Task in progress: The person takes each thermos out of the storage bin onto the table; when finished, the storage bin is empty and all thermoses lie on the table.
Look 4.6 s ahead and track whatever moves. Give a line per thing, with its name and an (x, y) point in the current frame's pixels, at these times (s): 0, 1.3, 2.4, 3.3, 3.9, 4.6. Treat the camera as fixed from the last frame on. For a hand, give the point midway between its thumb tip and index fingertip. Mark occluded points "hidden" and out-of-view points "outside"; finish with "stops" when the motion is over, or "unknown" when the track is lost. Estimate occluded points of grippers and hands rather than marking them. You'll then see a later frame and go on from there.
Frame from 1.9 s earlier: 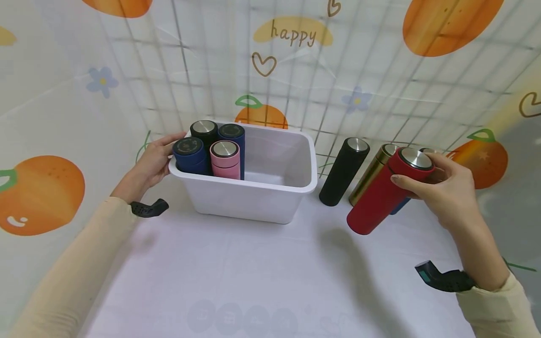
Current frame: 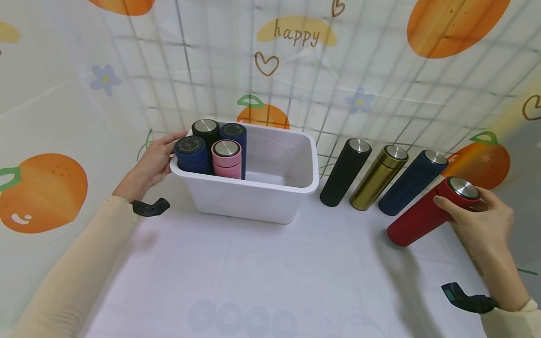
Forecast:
red thermos: (429, 212) (446, 208) (452, 198) (446, 191) (442, 189) (440, 190)
right hand: (446, 190) (464, 185) (470, 176) (462, 170) (460, 166) (456, 174)

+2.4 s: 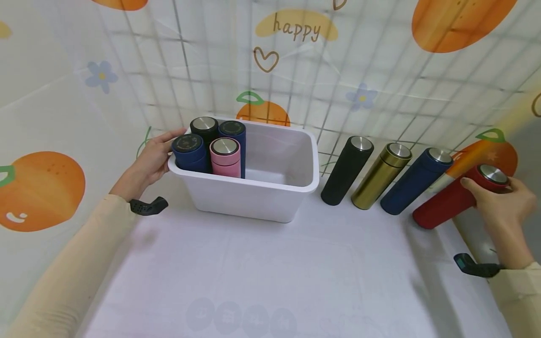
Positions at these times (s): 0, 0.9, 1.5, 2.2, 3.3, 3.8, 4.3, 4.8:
red thermos: (456, 198) (450, 190) (446, 187) (443, 189) (449, 189) stops
right hand: (475, 175) (468, 168) (465, 165) (461, 173) (480, 179) (468, 178) (444, 178) (423, 175)

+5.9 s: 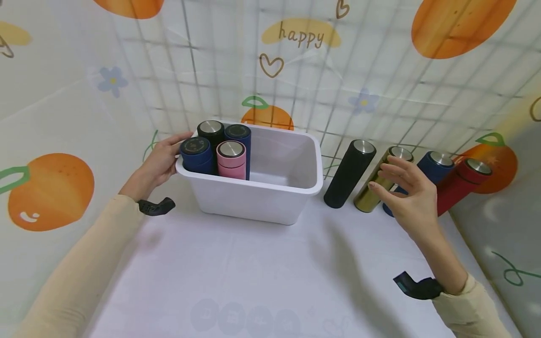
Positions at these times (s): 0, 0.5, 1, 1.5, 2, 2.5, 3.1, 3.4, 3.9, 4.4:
right hand: (376, 171) (358, 170) (344, 170) (319, 170) (304, 171) (288, 168) (273, 164) (265, 162) (252, 159) (240, 155)

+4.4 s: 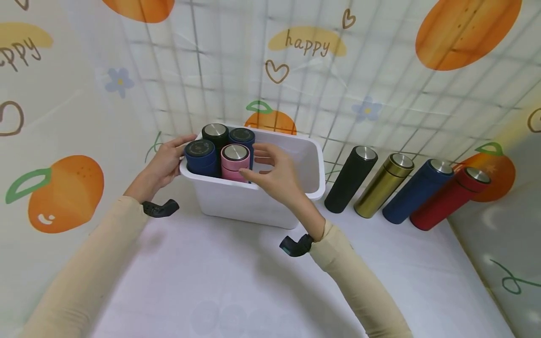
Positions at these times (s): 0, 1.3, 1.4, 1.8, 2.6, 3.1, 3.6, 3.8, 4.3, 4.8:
pink thermos: (236, 166) (236, 165) (237, 165) (241, 165) (240, 164) (246, 160) (252, 157) (255, 155) (264, 147) (276, 140)
right hand: (245, 159) (234, 159) (234, 160) (239, 161) (236, 156) (242, 148) (250, 140) (253, 135) (263, 125) (278, 116)

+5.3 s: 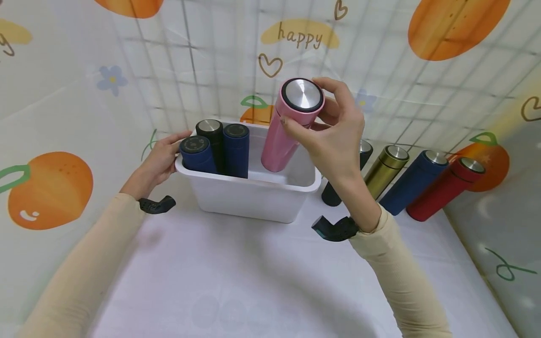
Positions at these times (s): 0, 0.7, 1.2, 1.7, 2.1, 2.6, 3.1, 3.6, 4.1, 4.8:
pink thermos: (290, 126) (325, 120) (344, 128) (351, 148) (347, 166) (347, 183) (342, 192) (345, 195) (351, 195) (343, 197)
right hand: (295, 101) (346, 91) (375, 102) (383, 122) (378, 143) (369, 164) (362, 174) (359, 177) stops

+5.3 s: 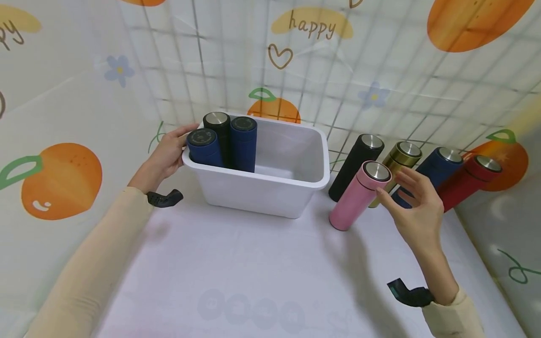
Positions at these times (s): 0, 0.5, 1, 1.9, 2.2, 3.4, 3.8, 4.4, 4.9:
left hand: (195, 129) (194, 129) (194, 129) (194, 130) (194, 130) (194, 131) (193, 132) (191, 138) (188, 143)
right hand: (387, 180) (383, 184) (351, 179) (311, 148) (301, 143) (276, 126) (271, 125) (272, 126) (267, 126)

